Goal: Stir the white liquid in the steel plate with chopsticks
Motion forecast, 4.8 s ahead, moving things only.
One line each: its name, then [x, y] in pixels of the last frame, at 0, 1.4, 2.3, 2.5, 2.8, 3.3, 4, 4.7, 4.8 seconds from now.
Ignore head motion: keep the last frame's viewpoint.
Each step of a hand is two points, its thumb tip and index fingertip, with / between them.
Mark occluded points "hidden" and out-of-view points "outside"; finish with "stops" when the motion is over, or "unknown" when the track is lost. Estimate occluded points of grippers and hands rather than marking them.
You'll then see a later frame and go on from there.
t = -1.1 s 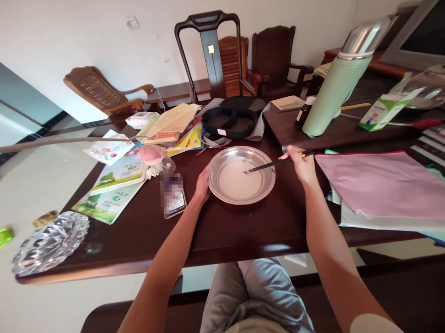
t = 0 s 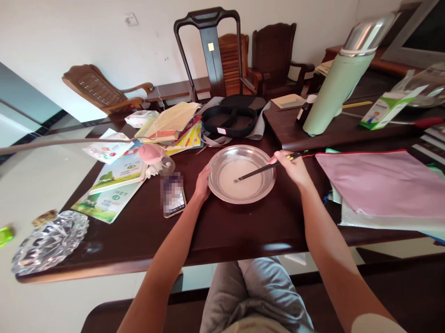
pair of black chopsticks: [270, 166] [269, 162] [274, 160] [277, 166] [277, 161] [280, 163] [272, 161] [276, 168] [267, 168]
right hand: [275, 152]/[272, 164] [274, 152]/[271, 161] [278, 149]/[274, 160] [283, 147]/[279, 162] [284, 145]/[279, 159] [286, 145]/[281, 160] [278, 150]/[275, 161] [280, 149]/[278, 163] [271, 156]/[270, 166]

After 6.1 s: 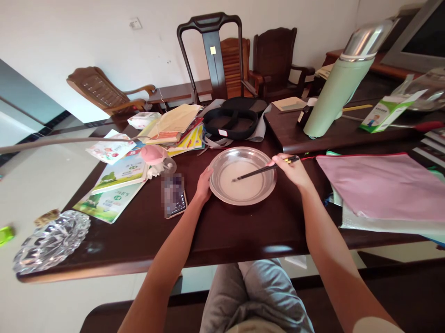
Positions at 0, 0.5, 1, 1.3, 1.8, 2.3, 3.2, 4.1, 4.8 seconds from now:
pair of black chopsticks: [268, 168] [273, 163] [280, 164] [269, 166] [278, 163] [281, 168] [273, 169] [268, 168] [279, 168]
right hand: [273, 157]/[272, 167] [278, 153]/[276, 163] [286, 148]/[283, 161] [274, 155]/[272, 164] [284, 149]/[280, 162] [286, 148]/[282, 163] [278, 153]/[277, 166] [273, 156]/[272, 167] [284, 149]/[281, 164]

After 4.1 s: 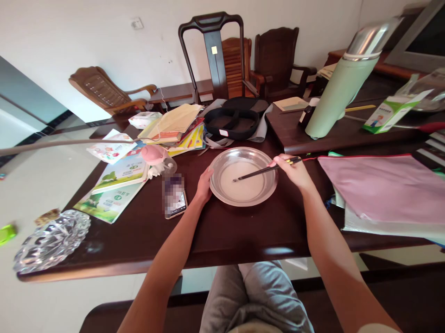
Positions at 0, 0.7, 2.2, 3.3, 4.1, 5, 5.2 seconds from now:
pair of black chopsticks: [269, 169] [280, 169] [275, 164] [271, 169] [271, 169] [270, 168] [282, 166]
left hand: [217, 169]/[219, 165] [217, 169]/[219, 165] [216, 165]/[215, 157] stops
right hand: [275, 157]/[274, 168] [285, 150]/[282, 165] [279, 153]/[276, 164] [276, 155]/[275, 167] [275, 156]/[274, 167] [275, 156]/[273, 166] [288, 148]/[283, 163]

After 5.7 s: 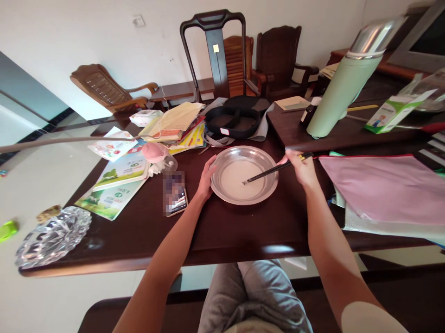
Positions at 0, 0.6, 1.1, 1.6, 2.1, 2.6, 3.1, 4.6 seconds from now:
pair of black chopsticks: [280, 167] [272, 164] [278, 162] [284, 166] [277, 168] [271, 167] [272, 164] [281, 168]
right hand: [285, 149]/[281, 164] [277, 154]/[275, 164] [285, 149]/[281, 161] [290, 146]/[284, 162] [282, 151]/[280, 165] [276, 156]/[274, 166] [277, 154]/[275, 163] [286, 148]/[282, 163]

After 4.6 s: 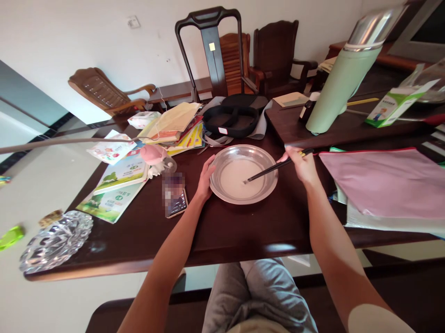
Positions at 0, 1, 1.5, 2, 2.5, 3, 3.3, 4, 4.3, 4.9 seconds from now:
pair of black chopsticks: [280, 166] [268, 166] [269, 163] [279, 161] [282, 163] [277, 165] [280, 162] [268, 164] [271, 167] [275, 161]
right hand: [284, 146]/[281, 161] [272, 156]/[271, 165] [274, 153]/[272, 162] [284, 146]/[280, 159] [288, 144]/[283, 160] [281, 148]/[278, 162] [285, 145]/[281, 159] [274, 153]/[272, 162] [276, 152]/[274, 164] [280, 148]/[276, 160]

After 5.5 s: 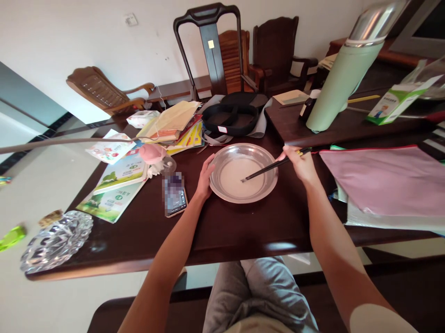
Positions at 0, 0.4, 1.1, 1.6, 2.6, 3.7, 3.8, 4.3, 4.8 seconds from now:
pair of black chopsticks: [277, 165] [278, 164] [271, 160] [277, 160] [274, 165] [277, 159] [280, 163] [273, 166] [267, 166]
right hand: [282, 146]/[278, 160] [282, 145]/[279, 160] [276, 149]/[274, 160] [283, 145]/[278, 158] [279, 148]/[277, 162] [282, 145]/[279, 158] [286, 143]/[282, 159] [277, 149]/[275, 163] [271, 154]/[269, 163]

